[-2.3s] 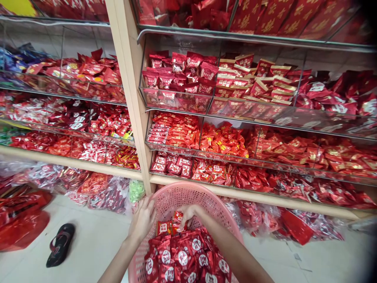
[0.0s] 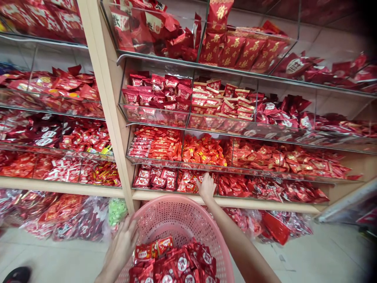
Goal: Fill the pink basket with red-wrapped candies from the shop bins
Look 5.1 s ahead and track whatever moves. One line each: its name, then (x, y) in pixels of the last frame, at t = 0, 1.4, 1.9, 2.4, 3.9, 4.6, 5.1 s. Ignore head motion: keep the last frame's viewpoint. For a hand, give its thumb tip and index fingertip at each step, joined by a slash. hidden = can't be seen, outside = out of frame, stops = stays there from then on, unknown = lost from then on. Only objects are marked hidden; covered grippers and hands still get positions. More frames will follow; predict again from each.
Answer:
pink plastic basket: (174, 253) (172, 261) (169, 262) (168, 263) (174, 254) (174, 250) (175, 251)
red-orange candy packets: hidden (173, 215) (161, 242) (161, 238) (162, 247) stops
right hand: (199, 179)/(203, 177) (174, 224)/(171, 205) (165, 256)/(154, 230) (158, 255)/(155, 225) (208, 193)/(201, 184) (203, 195)/(197, 180) (202, 193)/(199, 182)

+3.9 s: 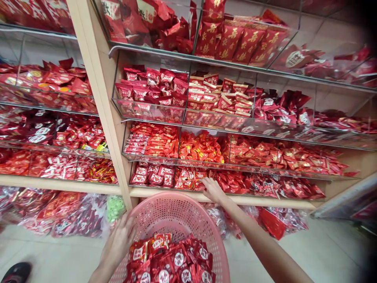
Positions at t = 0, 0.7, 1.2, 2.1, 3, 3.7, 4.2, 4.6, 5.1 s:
pink plastic basket: (170, 250) (171, 246) (171, 247) (171, 248) (168, 255) (167, 263) stops
red-orange candy packets: hidden hidden hidden hidden (190, 196) hidden hidden hidden (180, 233)
right hand: (205, 190)/(198, 181) (200, 192)/(194, 177) (199, 190)/(196, 179) (199, 191)/(197, 183) (195, 194)/(189, 193) unknown

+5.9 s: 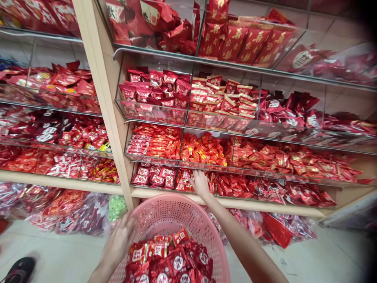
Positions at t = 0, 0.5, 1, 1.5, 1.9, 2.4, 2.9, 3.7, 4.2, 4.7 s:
pink plastic basket: (170, 252) (172, 243) (172, 243) (170, 246) (168, 251) (166, 256) (165, 261) (165, 262) (165, 262) (166, 257)
red-orange candy packets: hidden hidden hidden hidden hidden (187, 181) (180, 223) (179, 233) (184, 231) (188, 236)

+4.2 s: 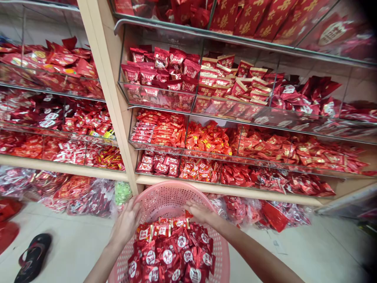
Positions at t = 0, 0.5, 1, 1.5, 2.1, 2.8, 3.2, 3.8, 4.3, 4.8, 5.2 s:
pink plastic basket: (170, 241) (171, 236) (174, 231) (175, 230) (174, 231) (172, 232) (173, 232) (173, 233) (172, 234) (171, 234) (170, 238)
red-orange candy packets: hidden hidden hidden hidden hidden hidden hidden hidden hidden (193, 169) (202, 167)

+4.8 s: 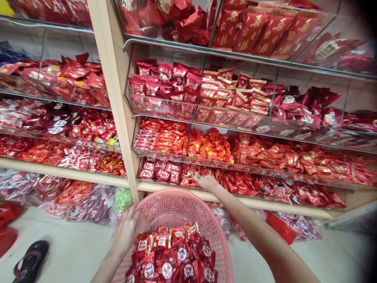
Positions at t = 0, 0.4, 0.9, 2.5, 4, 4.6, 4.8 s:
pink plastic basket: (172, 246) (171, 250) (171, 253) (169, 254) (170, 248) (173, 243) (173, 244)
red-orange candy packets: (195, 177) (204, 174) (188, 218) hidden (178, 234) stops
right hand: (199, 181)/(194, 178) (203, 180)/(199, 171) (190, 227)/(188, 210) unknown

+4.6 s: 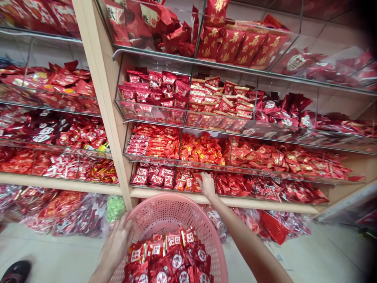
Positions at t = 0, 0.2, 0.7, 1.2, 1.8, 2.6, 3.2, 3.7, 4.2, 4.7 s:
pink plastic basket: (168, 251) (168, 252) (167, 253) (166, 256) (164, 261) (164, 261) (164, 262) (164, 263) (164, 264) (166, 259)
red-orange candy with white label: hidden hidden (204, 179) (203, 183) (194, 199) (192, 233) (180, 227) (172, 242) (166, 245) (171, 244)
right hand: (199, 177)/(199, 176) (198, 174)/(199, 174) (199, 181)/(201, 177) (201, 193)/(199, 184) (194, 207)/(193, 198) (200, 243)/(190, 230) (179, 242)/(180, 224) (170, 256)/(169, 239) (165, 250)/(164, 234) (170, 229)/(168, 218)

